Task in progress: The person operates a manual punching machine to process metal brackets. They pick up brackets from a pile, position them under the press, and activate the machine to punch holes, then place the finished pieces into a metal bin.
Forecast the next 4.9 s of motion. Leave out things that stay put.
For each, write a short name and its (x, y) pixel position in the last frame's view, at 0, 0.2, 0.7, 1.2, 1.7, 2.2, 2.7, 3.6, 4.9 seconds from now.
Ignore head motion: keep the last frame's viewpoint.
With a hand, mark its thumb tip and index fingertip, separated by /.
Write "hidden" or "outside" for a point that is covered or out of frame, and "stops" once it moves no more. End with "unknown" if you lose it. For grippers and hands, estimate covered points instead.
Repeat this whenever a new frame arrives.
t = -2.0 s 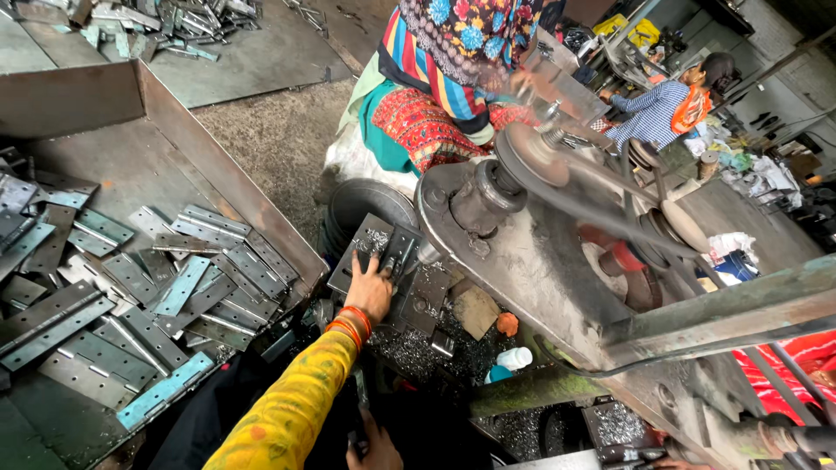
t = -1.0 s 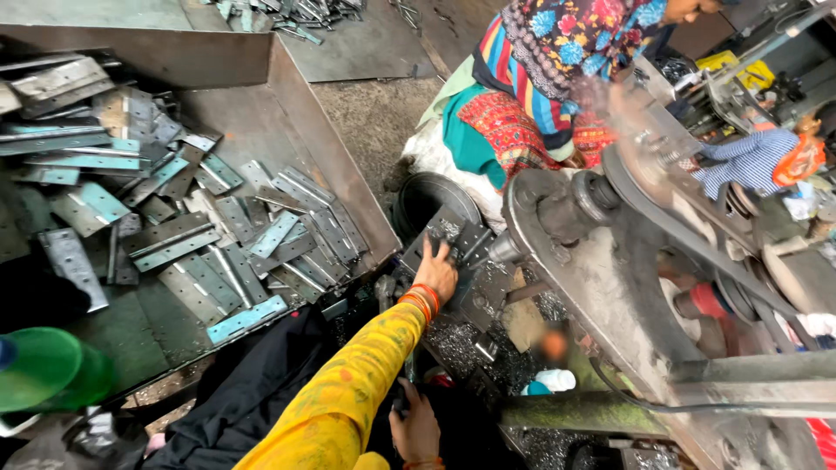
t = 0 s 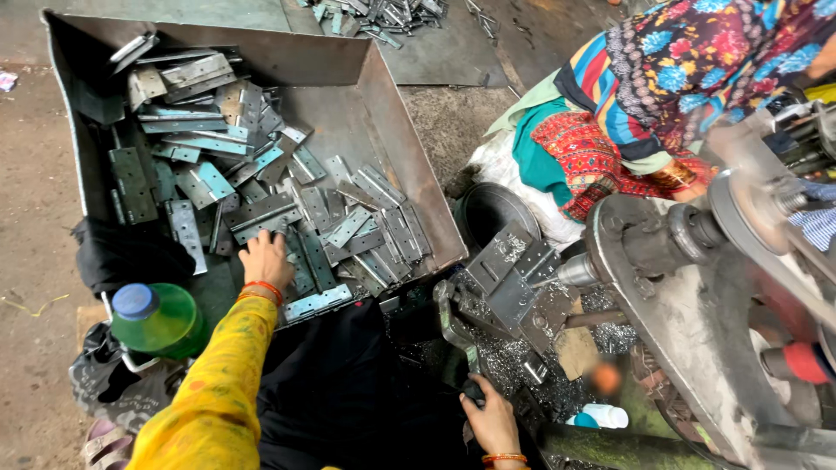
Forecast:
metal feed lever with black grip: (470, 355) (469, 355) (463, 355) (466, 372) (464, 366) (463, 370) (449, 374) (464, 370) (448, 377)
grey steel hinge bracket: (293, 265) (291, 268) (317, 288) (570, 300) (566, 285) (563, 281) (549, 277) (543, 279) (551, 268)
left hand: (284, 262)/(280, 239) (279, 250)/(271, 230) (282, 295)/(296, 282) (475, 345)/(491, 338) (473, 320)/(497, 314) (481, 317)/(479, 303) (481, 307)/(480, 299) (492, 297)/(490, 290) (503, 289)/(503, 281)
right hand: (462, 396)/(471, 376) (456, 399)/(466, 377) (447, 399)/(458, 374) (450, 408)/(460, 381) (445, 408)/(458, 382) (438, 411)/(453, 383) (423, 426)/(437, 393) (449, 406)/(462, 385) (429, 422)/(436, 401)

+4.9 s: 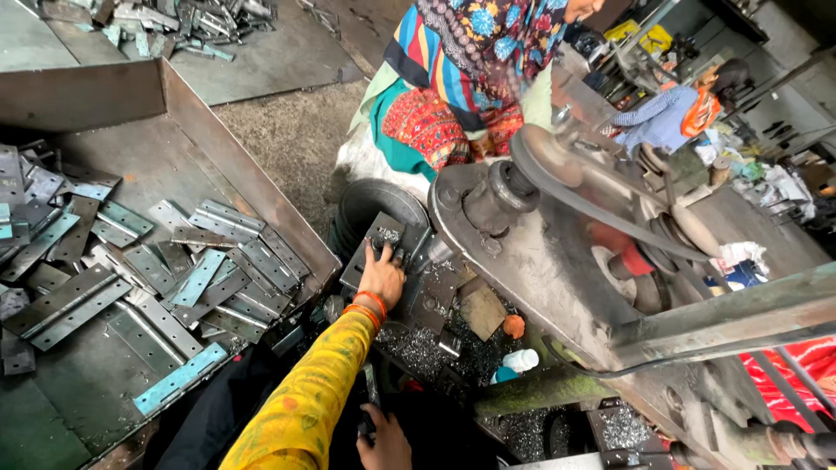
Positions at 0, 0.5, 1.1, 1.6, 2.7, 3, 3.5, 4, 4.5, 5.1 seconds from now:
metal feed lever with black grip: (370, 383) (375, 364) (381, 363) (381, 363) (372, 368) (371, 374) (371, 372) (371, 375) (369, 377) (366, 380)
grey steel hinge bracket: (413, 251) (392, 295) (392, 316) (395, 303) (398, 262) (401, 260) (406, 254) (403, 261) (402, 255) (409, 248)
left hand: (398, 279)/(398, 271) (362, 346)/(363, 334) (378, 318)/(376, 306) (383, 305)/(379, 273) (380, 297)/(383, 272) (385, 297)/(387, 273) (391, 281)/(398, 261) (390, 300)/(389, 276) (389, 301)/(389, 277) (391, 284)/(396, 263)
right hand: (363, 434)/(366, 409) (369, 404)/(377, 379) (409, 356)/(428, 334) (403, 347)/(408, 320) (367, 422)/(380, 377) (366, 433)/(376, 390) (362, 429)/(376, 393) (366, 432)/(377, 393) (358, 430)/(368, 398) (357, 427)/(366, 397)

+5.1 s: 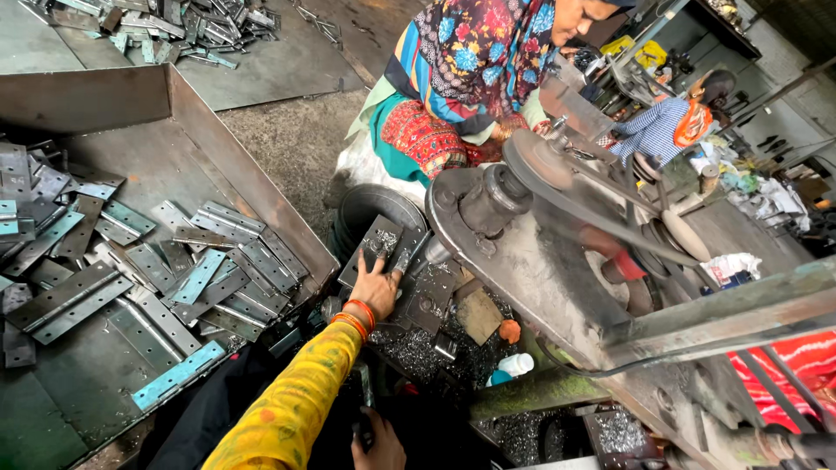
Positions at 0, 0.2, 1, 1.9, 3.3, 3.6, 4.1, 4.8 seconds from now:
metal feed lever with black grip: (366, 384) (367, 380) (389, 356) (387, 357) (368, 385) (375, 382) (373, 388) (367, 388)
blue-tinted steel hinge bracket: (178, 375) (178, 375) (210, 357) (202, 360) (402, 265) (410, 265) stops
left hand: (391, 289)/(396, 268) (386, 297)/(389, 271) (191, 360)/(181, 351) (194, 379)/(195, 351) (373, 328)/(399, 310) (382, 322)/(385, 304) (387, 310)/(387, 301) (394, 303)/(386, 299)
right hand: (356, 431)/(366, 401) (359, 436)/(368, 404) (394, 393)/(402, 368) (392, 396)/(399, 371) (359, 448)/(369, 404) (367, 436)/(381, 397) (358, 450)/(367, 410) (358, 448)/(364, 416)

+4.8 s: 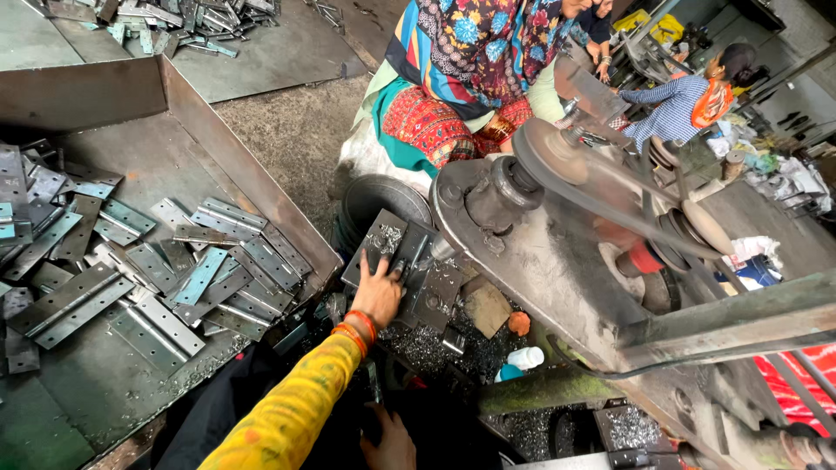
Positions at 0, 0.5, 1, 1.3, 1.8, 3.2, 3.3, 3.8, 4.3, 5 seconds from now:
metal feed lever with black grip: (372, 380) (373, 382) (378, 367) (383, 365) (377, 369) (374, 380) (377, 375) (373, 378) (374, 378) (384, 361)
blue-tinted steel hinge bracket: (414, 255) (417, 249) (410, 258) (399, 295) (388, 326) (405, 285) (405, 283) (412, 267) (412, 260) (413, 252)
left hand: (399, 295)/(390, 291) (403, 277)/(401, 271) (390, 299)/(386, 294) (368, 345)/(370, 332) (379, 333)/(376, 318) (385, 322)/(383, 303) (381, 318)/(383, 302) (387, 300)/(387, 291) (397, 291)/(395, 284) (399, 293)/(399, 285)
right hand: (364, 440)/(369, 408) (364, 436)/(372, 405) (379, 411)/(388, 383) (379, 406)/(386, 381) (400, 372)/(418, 350) (365, 442)/(387, 388) (368, 434)/(391, 384) (363, 442)/(377, 395) (369, 426)/(382, 396) (387, 406)/(397, 375)

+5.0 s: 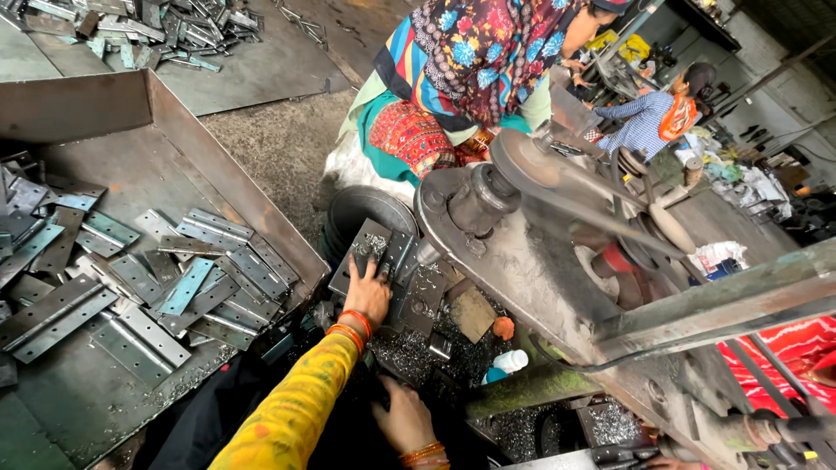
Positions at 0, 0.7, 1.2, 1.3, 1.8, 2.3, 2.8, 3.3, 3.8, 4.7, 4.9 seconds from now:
metal feed lever with black grip: (370, 366) (375, 357) (369, 362) (368, 365) (370, 365) (374, 364) (361, 372) (362, 357) (361, 375) (357, 381) (361, 364)
silver steel hinge bracket: (141, 345) (141, 345) (109, 341) (107, 338) (299, 280) (406, 286) (405, 290) (404, 277) (408, 271) stops
left hand: (384, 298)/(384, 290) (308, 303)/(308, 281) (148, 340)/(96, 332) (145, 337)/(95, 331) (301, 299)/(289, 260) (378, 318)/(378, 290) (365, 330)/(363, 312) (363, 304)/(360, 300) (366, 298)/(364, 290) (370, 297)/(369, 290) (375, 294)/(372, 283)
right hand: (373, 410)/(383, 380) (382, 401)/(389, 376) (373, 405)/(382, 380) (372, 407)/(380, 381) (367, 405)/(376, 380) (371, 411)/(381, 383) (354, 423)/(362, 397) (359, 412)/(369, 382) (345, 437)/(353, 401) (344, 446)/(351, 406) (352, 420)/(363, 386)

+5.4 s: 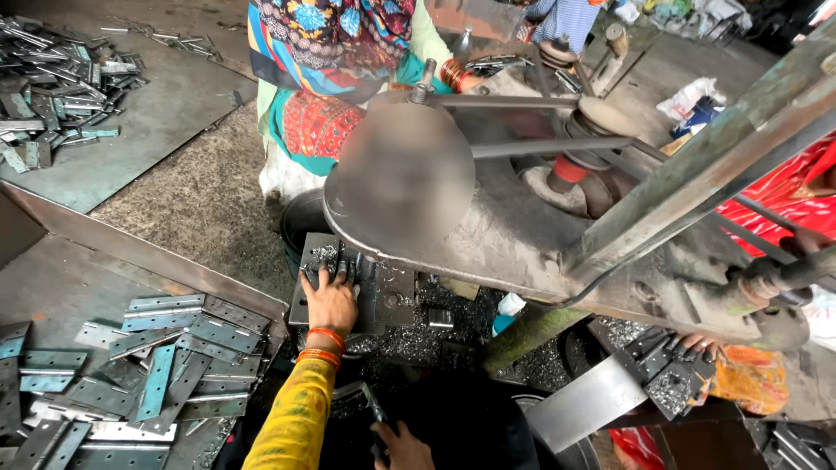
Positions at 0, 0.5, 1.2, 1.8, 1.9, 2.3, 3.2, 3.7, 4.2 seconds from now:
metal feed lever with black grip: (372, 401) (365, 379) (379, 381) (379, 381) (379, 381) (379, 393) (382, 398) (379, 405) (369, 394)
silver steel hinge bracket: (358, 274) (358, 293) (359, 336) (376, 314) (371, 310) (366, 304) (362, 281) (361, 271) (356, 266)
left hand: (351, 295)/(346, 289) (352, 338)/(348, 326) (347, 349)/(338, 337) (359, 338)/(342, 320) (366, 364)/(356, 339) (358, 346)/(353, 330) (351, 321)/(348, 312) (356, 310)/(356, 299) (355, 307)/(351, 300)
right hand: (380, 461)/(374, 429) (379, 428)/(380, 396) (397, 369)/(410, 334) (392, 357)/(385, 332) (386, 358)/(374, 330) (395, 451)/(395, 405) (393, 459)/(386, 415) (391, 461)/(383, 421) (389, 436)/(387, 397)

